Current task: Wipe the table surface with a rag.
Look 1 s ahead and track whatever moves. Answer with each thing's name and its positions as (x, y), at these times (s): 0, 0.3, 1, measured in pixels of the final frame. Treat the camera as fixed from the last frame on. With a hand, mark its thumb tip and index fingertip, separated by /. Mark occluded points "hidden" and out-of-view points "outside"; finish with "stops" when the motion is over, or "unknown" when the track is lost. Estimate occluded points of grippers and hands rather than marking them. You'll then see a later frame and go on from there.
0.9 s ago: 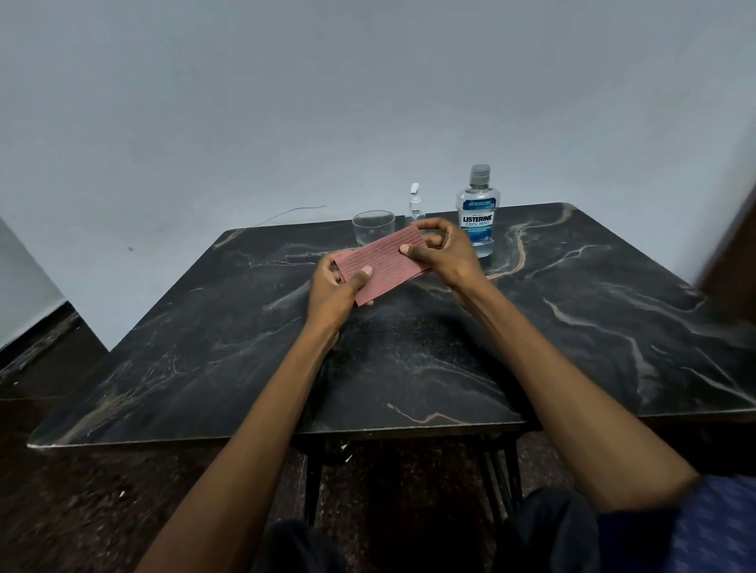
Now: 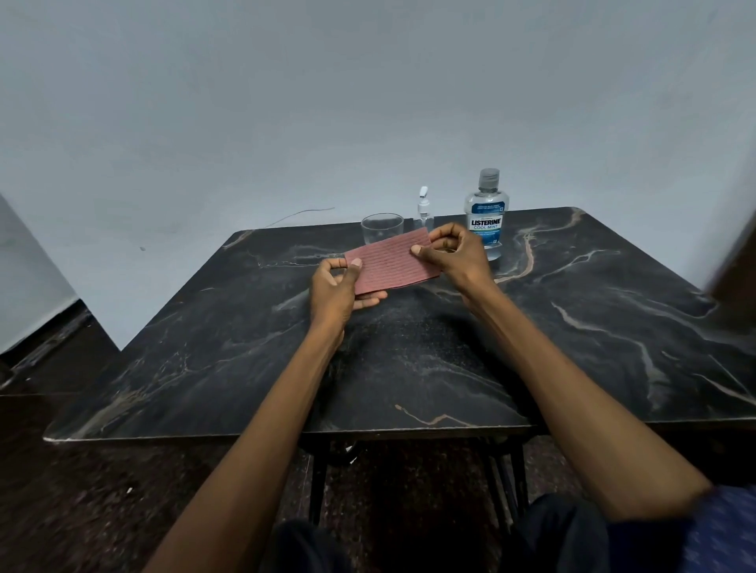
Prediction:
pink rag: (392, 261) (396, 258) (320, 254)
left hand: (360, 261)/(350, 265) (372, 251)/(340, 230) (312, 258)/(298, 231)
right hand: (416, 252)/(430, 244) (396, 240)/(404, 213) (338, 266)/(339, 263)

